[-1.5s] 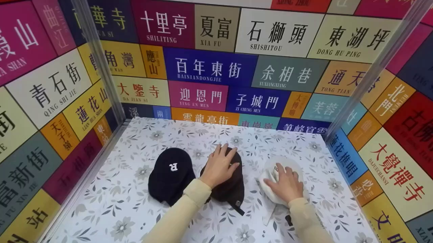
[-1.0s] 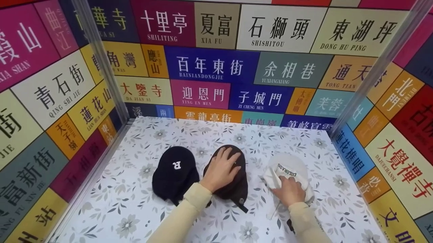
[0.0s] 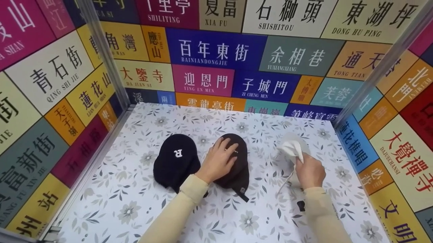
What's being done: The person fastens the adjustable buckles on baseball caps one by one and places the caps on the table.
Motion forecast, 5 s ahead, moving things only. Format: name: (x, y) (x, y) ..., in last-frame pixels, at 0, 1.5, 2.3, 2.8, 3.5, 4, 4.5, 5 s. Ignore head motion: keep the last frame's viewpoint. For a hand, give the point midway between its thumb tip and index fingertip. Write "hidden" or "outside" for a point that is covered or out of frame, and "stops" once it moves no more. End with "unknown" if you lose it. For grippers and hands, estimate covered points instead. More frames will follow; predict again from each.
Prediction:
white baseball cap: (294, 155) (280, 141) (270, 162) (261, 176) (258, 168) (254, 161) (256, 158) (258, 157)
left hand: (240, 147) (232, 147) (227, 145) (228, 146) (240, 141) (245, 135) (253, 142) (247, 148)
right hand: (302, 153) (298, 135) (283, 151) (268, 162) (257, 154) (255, 144) (255, 136) (254, 134)

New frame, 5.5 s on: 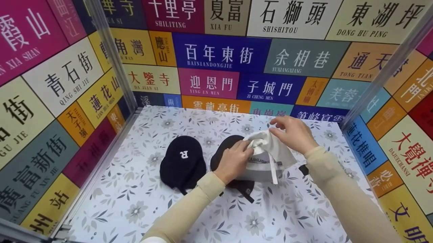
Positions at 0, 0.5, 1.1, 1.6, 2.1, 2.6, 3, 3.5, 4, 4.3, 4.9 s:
white baseball cap: (265, 156) (262, 155) (262, 155) (262, 155) (262, 155) (257, 153) (256, 153) (254, 153) (249, 155) stops
left hand: (253, 149) (254, 148) (254, 149) (254, 150) (255, 152) (251, 152) (251, 149) (261, 156) (278, 169) (283, 168) (273, 169)
right hand: (273, 125) (282, 150) (282, 159) (277, 161) (276, 158) (276, 156) (274, 152) stops

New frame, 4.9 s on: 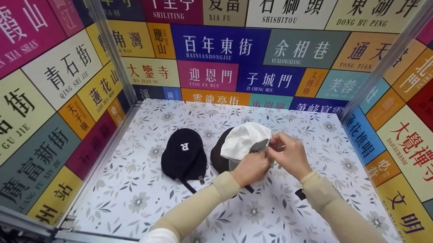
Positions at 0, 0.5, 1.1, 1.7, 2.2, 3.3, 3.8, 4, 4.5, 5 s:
left hand: (272, 159) (269, 155) (265, 144) stops

